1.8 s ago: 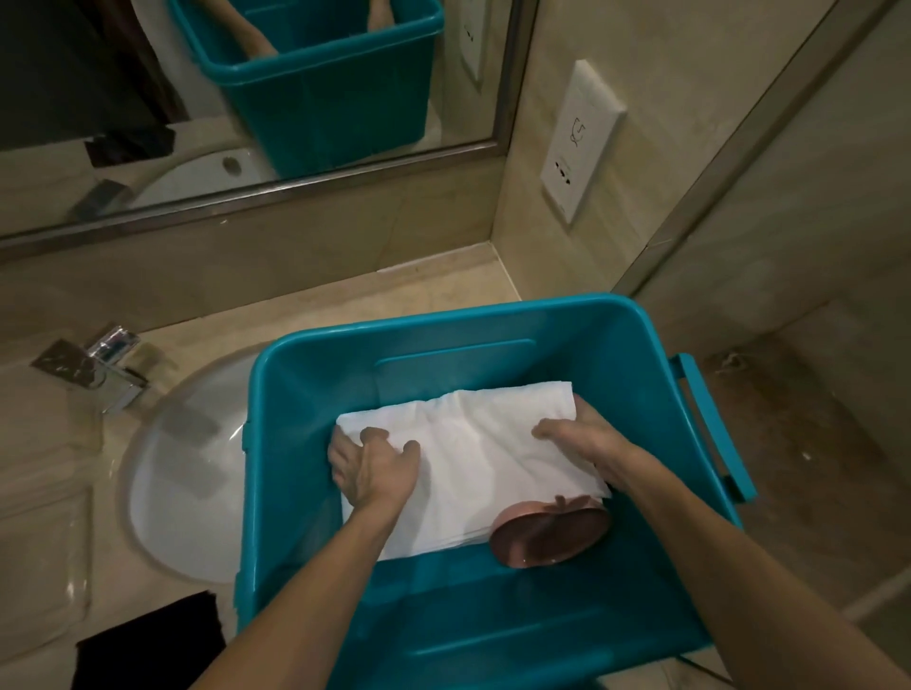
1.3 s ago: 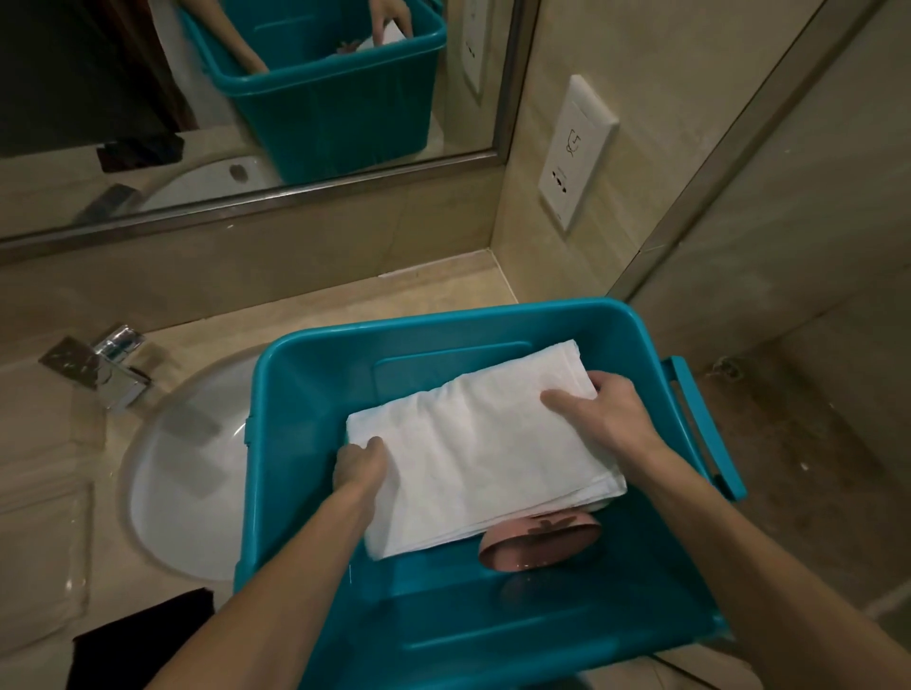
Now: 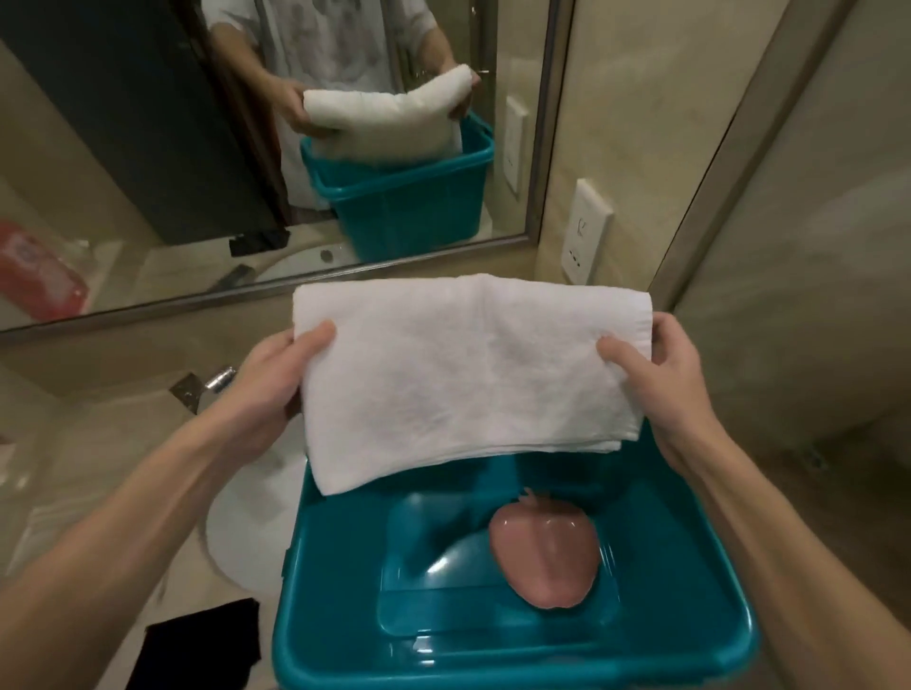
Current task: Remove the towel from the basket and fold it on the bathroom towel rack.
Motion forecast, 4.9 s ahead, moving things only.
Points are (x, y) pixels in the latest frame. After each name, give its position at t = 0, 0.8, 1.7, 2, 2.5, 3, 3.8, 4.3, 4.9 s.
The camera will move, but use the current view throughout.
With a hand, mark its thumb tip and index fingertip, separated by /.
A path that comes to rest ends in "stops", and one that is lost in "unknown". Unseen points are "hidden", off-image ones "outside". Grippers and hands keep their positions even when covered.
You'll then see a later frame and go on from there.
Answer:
white folded towel: (473, 373) (328, 270) hidden hidden hidden hidden hidden hidden hidden
left hand: (332, 327)/(352, 339) (74, 77)/(151, 71) unknown
right hand: (602, 340)/(619, 325) (656, 279)/(666, 241) unknown

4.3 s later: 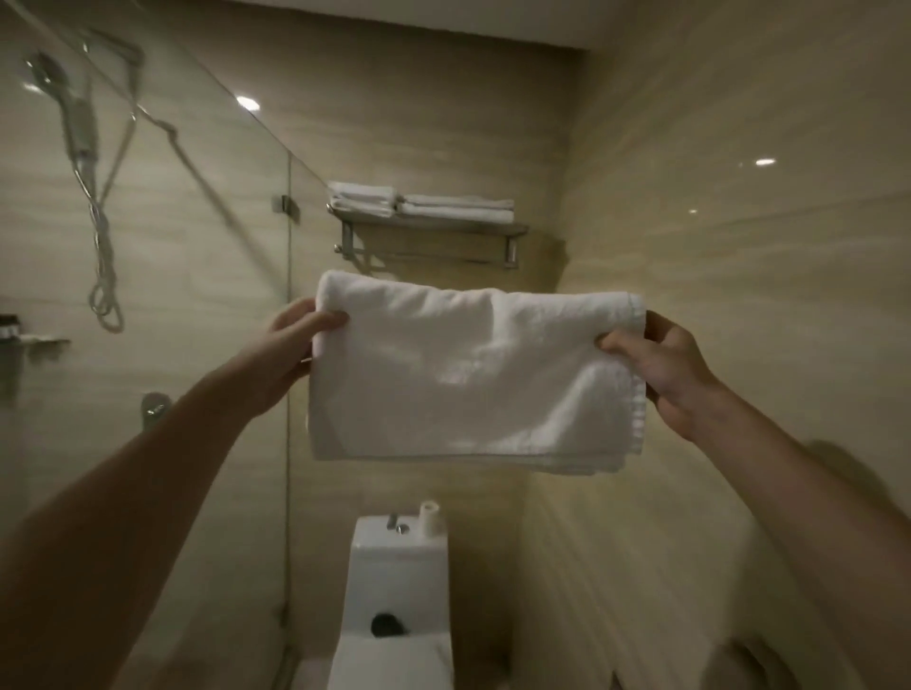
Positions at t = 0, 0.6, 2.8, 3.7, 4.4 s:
white folded towel: (477, 376) (463, 260) (457, 185) stops
left hand: (345, 318)/(351, 309) (378, 229)/(378, 220) (438, 188)/(440, 182) (419, 185)/(419, 182) (442, 222)/(436, 206)
right hand: (600, 340)/(602, 322) (535, 234)/(538, 223) (475, 183)/(480, 183) (490, 192)/(494, 196) (468, 219)/(474, 201)

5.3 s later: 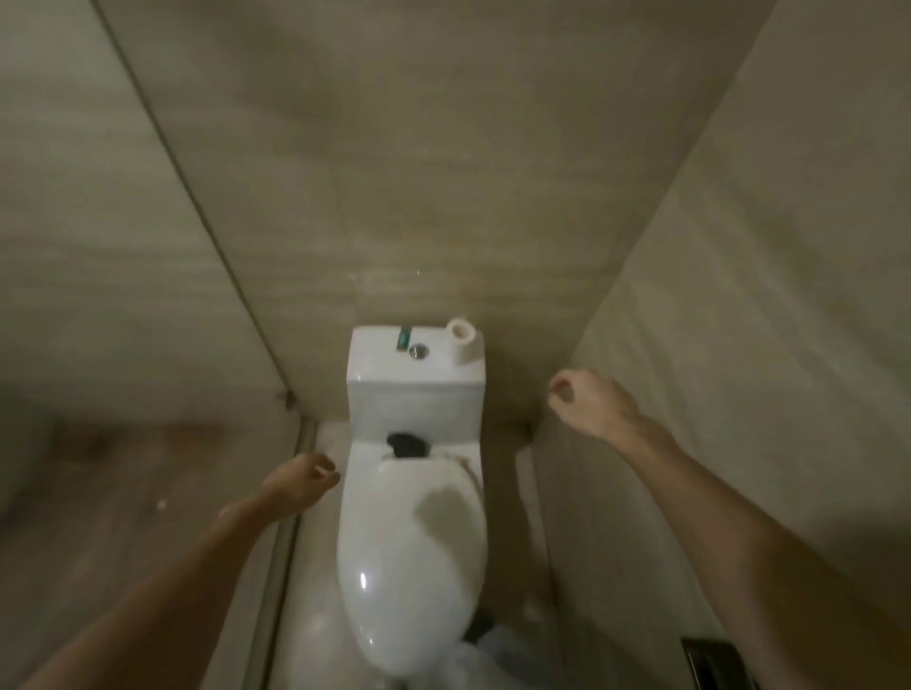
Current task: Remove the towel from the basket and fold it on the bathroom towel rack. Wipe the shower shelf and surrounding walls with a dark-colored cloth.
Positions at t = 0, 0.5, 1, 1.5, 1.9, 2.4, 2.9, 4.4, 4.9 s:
left hand: (333, 476)/(331, 479) outside outside outside unknown
right hand: (553, 396)/(551, 391) (536, 579)/(526, 578) outside outside outside unknown

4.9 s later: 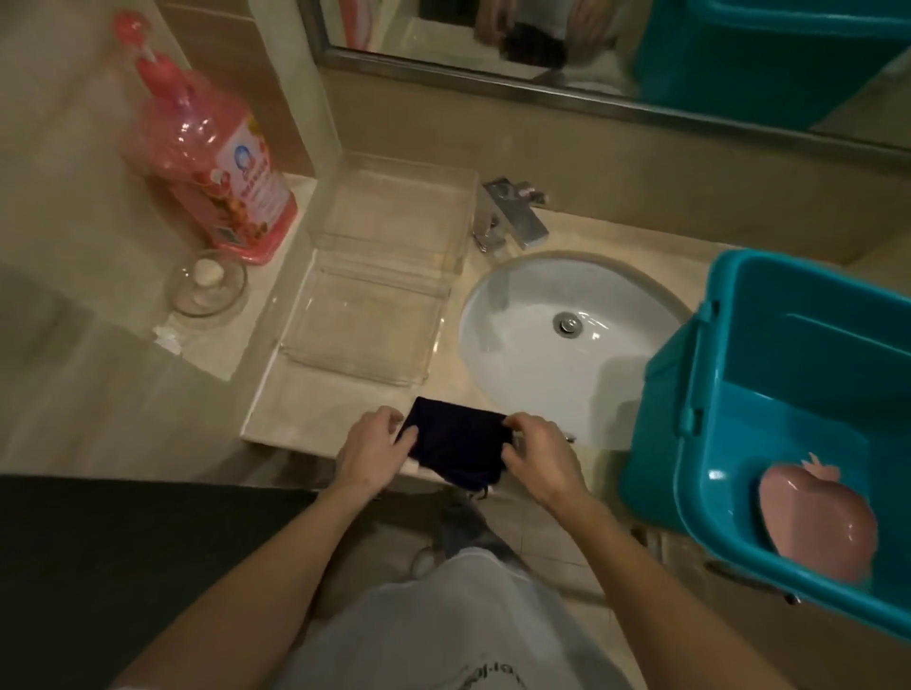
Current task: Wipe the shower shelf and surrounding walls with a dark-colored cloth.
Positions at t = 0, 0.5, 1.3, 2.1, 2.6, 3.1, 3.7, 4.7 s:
dark navy cloth: (458, 441) (455, 445) (447, 438) (463, 473) outside outside outside outside
left hand: (414, 425)/(403, 420) (428, 435)/(419, 442) (410, 417)/(414, 413) (425, 422)/(425, 419) outside outside outside outside
right hand: (505, 444)/(504, 423) (471, 416)/(476, 407) (458, 483)/(460, 469) (478, 499)/(482, 496) outside outside outside outside

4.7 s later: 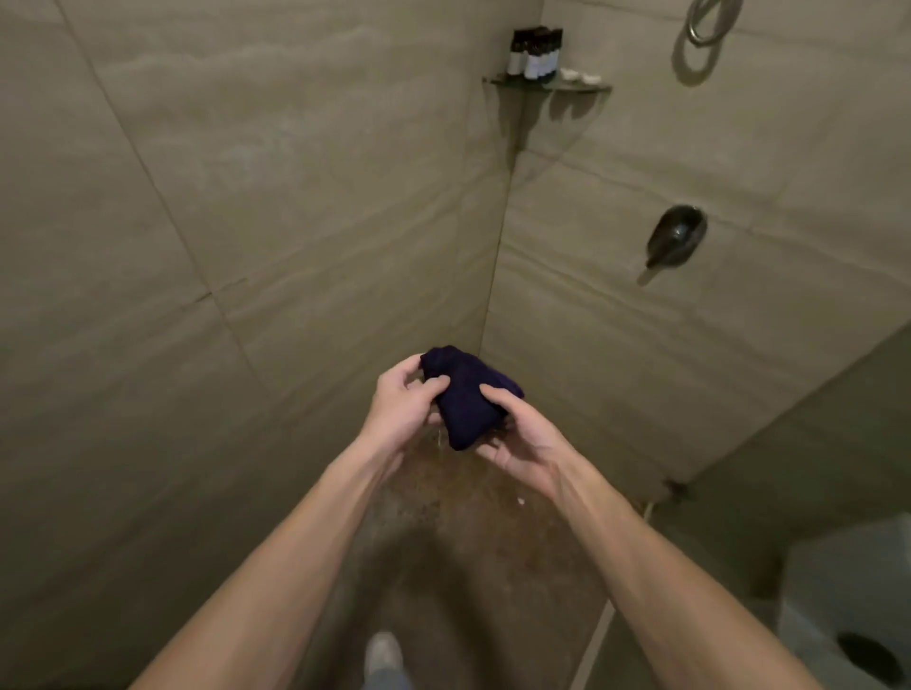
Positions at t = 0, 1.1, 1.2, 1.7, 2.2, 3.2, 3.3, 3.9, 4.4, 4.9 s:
dark navy cloth: (468, 394) (616, 65) (586, 78) (558, 89) (555, 90) (641, 79) (641, 69) (581, 80) (574, 80) (627, 132)
small white soap bar: (569, 74) (569, 74) (569, 74) (569, 74) (569, 74) (566, 74) (566, 80) (551, 84) (550, 87) (564, 80)
small white soap bar: (591, 80) (591, 80) (591, 80) (591, 80) (591, 80) hidden hidden (579, 93) (580, 98) (594, 89)
left hand: (444, 379)/(449, 358) (497, 89)/(522, 104) (493, 88)/(517, 98) (494, 88)/(521, 94) (494, 86)/(516, 94) (604, 83)/(592, 81) (597, 90)/(588, 90) (570, 95)/(576, 90) (568, 99)/(578, 87) (591, 92)/(591, 88)
right hand: (476, 394)/(471, 391) (620, 79)/(625, 54) (595, 88)/(592, 62) (568, 95)/(557, 76) (568, 97)/(552, 76) (648, 70)/(642, 53) (649, 57)/(643, 41) (583, 78)/(565, 66) (579, 79)/(559, 65) (627, 128)/(618, 113)

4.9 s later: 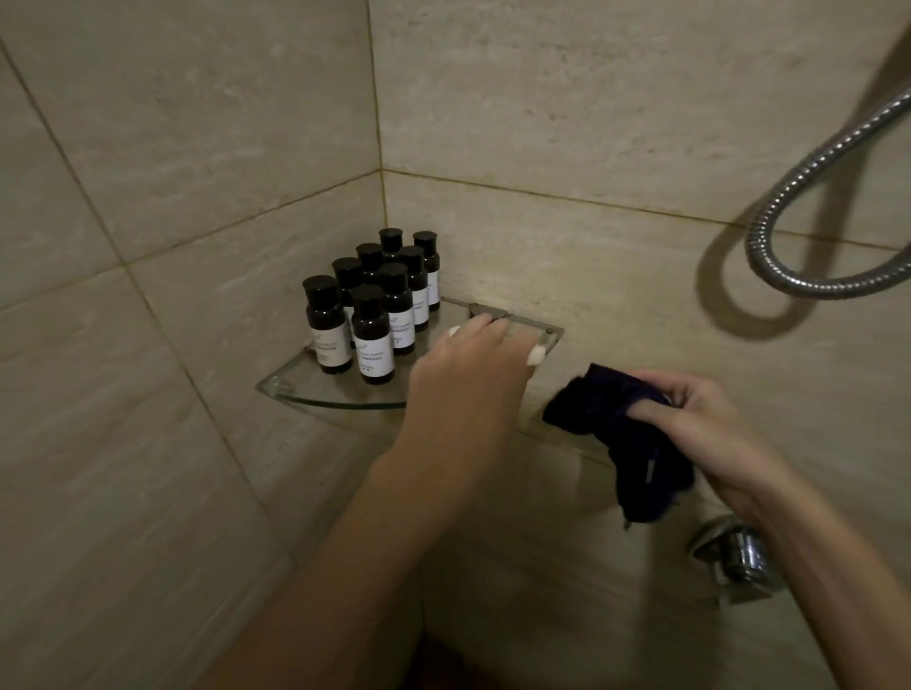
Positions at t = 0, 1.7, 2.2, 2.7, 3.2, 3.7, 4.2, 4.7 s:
dark navy cloth: (626, 430) hidden hidden (436, 361) (371, 437) (587, 499) (400, 412) (582, 420)
small white soap bar: (458, 333) (462, 310) stops
small white soap bar: (532, 353) (525, 324) stops
left hand: (526, 363)/(525, 348) (408, 470)/(427, 465) (296, 444)/(320, 450) (294, 427)/(325, 449) (288, 444)/(310, 474) (547, 479)/(545, 467) (423, 419)/(400, 409) (624, 422)/(549, 408)

